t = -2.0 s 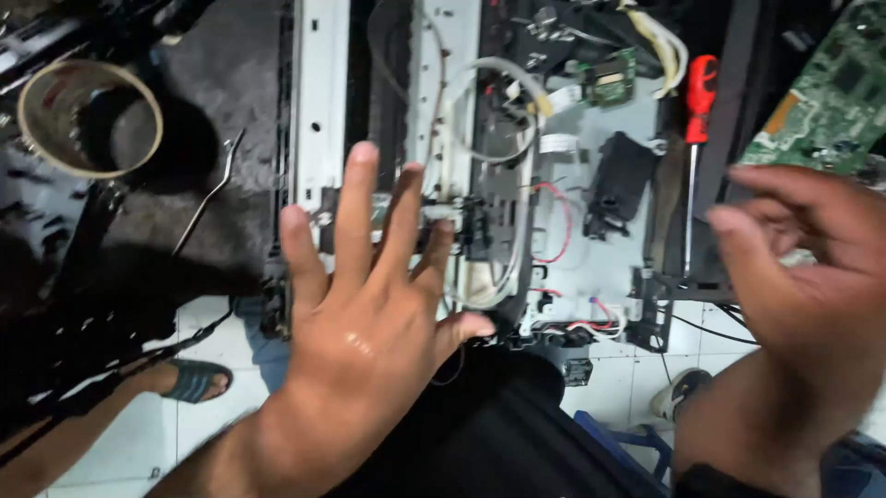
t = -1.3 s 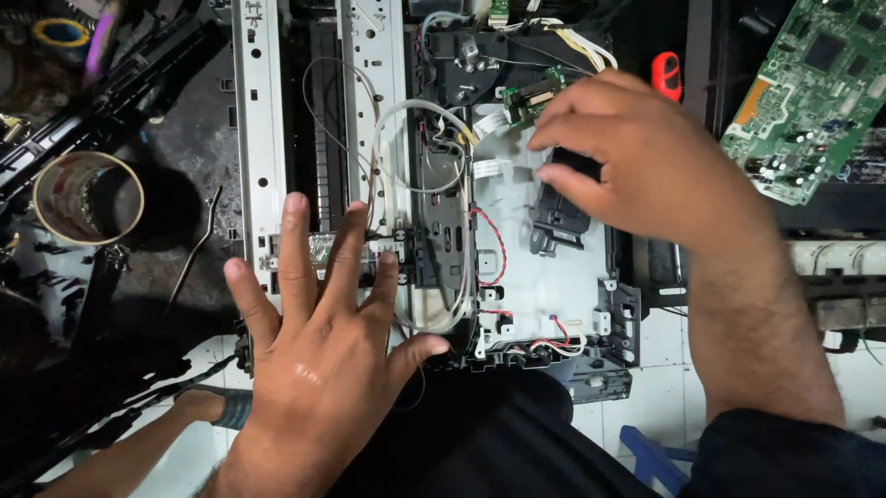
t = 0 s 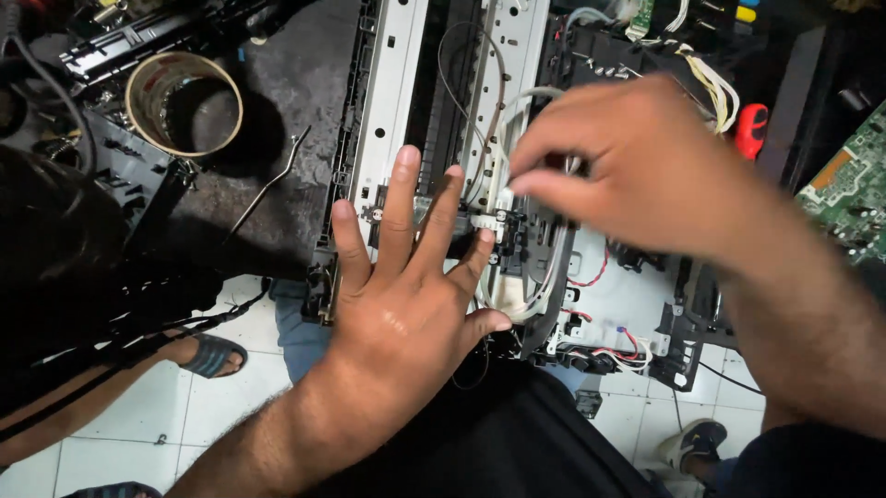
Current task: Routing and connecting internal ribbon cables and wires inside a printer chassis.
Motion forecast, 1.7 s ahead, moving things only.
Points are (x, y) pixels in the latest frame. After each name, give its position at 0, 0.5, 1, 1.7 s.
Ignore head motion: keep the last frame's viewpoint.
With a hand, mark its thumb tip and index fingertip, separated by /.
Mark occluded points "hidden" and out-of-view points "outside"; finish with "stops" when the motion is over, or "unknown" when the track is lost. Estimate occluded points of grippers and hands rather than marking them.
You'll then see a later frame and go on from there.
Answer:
small metal screw: (508, 187) (485, 209) (482, 212) hidden
left hand: (509, 330)/(487, 244) (507, 331)/(487, 243) (514, 323)/(477, 247) (489, 363)/(477, 235)
right hand: (515, 175)/(514, 179) (486, 204)/(492, 209) (489, 205)/(485, 213) (580, 167)/(568, 135)

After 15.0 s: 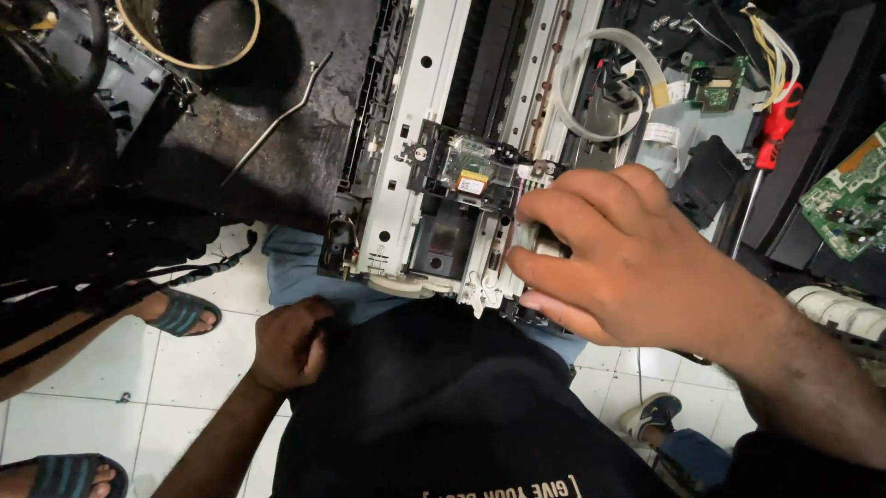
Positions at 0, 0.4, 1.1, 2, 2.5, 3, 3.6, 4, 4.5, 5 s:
black print head carriage: (479, 172) (478, 171) (480, 170) (480, 170) (480, 170) (480, 172) (467, 213) (457, 254) (460, 229) (466, 213)
right hand: (523, 288)/(531, 263) (527, 310)/(536, 264) (561, 365)/(533, 216) (557, 368)/(529, 234) (578, 338)/(584, 195) (556, 239)/(570, 173) (536, 270)/(547, 219) (526, 307)/(538, 247) (535, 272)/(547, 215) (535, 261)/(542, 209)

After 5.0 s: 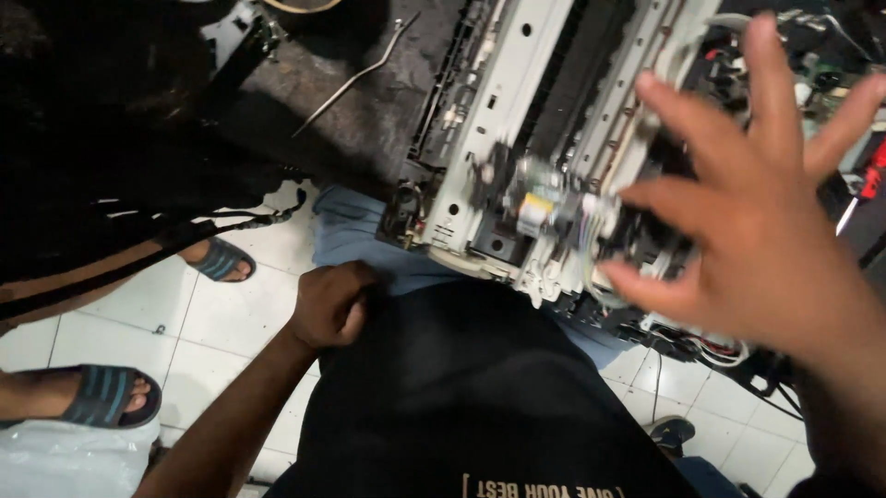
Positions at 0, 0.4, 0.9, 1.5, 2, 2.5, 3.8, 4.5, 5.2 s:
black print head carriage: (544, 202) (523, 242) (582, 113) (639, 23) outside outside stops
small green circuit board: (847, 96) (847, 96) (847, 96) (847, 96) (847, 96) (847, 96) outside (827, 212) (812, 218)
white flat ribbon cable: (765, 45) (765, 45) (765, 45) (765, 45) (765, 45) (765, 45) outside outside (860, 40)
right hand: (605, 263)/(623, 209) (592, 301)/(612, 240) (650, 178)/(670, 117) (692, 97)/(723, 25) outside outside outside (851, 164)/(875, 149) (833, 177)/(866, 163)

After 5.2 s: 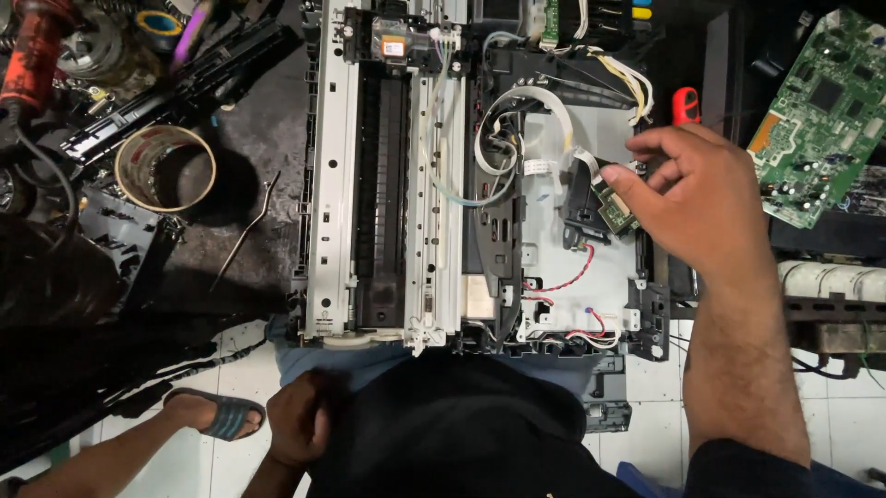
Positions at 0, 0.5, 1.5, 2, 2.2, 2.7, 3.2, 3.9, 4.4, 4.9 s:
black print head carriage: (401, 43) (401, 43) (410, 18) (415, 89) (416, 141) (417, 228) (421, 268) (413, 369) stops
small green circuit board: (617, 205) (623, 208) (635, 87) (680, 116) (705, 94) (596, 55) (566, 71) (432, 129) (347, 149) (360, 249)
white flat ribbon cable: (537, 94) (548, 119) (517, 167) (535, 141) (536, 160) (503, 252) (471, 235) (482, 358) (438, 311) (448, 328)
left hand: (322, 405)/(332, 390) (364, 452)/(368, 431) (367, 29)/(398, 18) (361, 67)/(379, 79) (365, 109)/(384, 122) (354, 198)/(371, 219) (363, 240)/(375, 257) (462, 202)/(488, 198) (436, 198)/(445, 137) (363, 288)/(410, 258)
right hand: (606, 173)/(628, 154) (602, 226)/(617, 178) (638, 102)/(619, 91) (668, 120)/(671, 105) (695, 98)/(693, 89) (629, 69)/(601, 81) (598, 75)/(580, 87) (454, 144)/(397, 46) (453, 241)/(449, 194) (467, 249)/(448, 222)

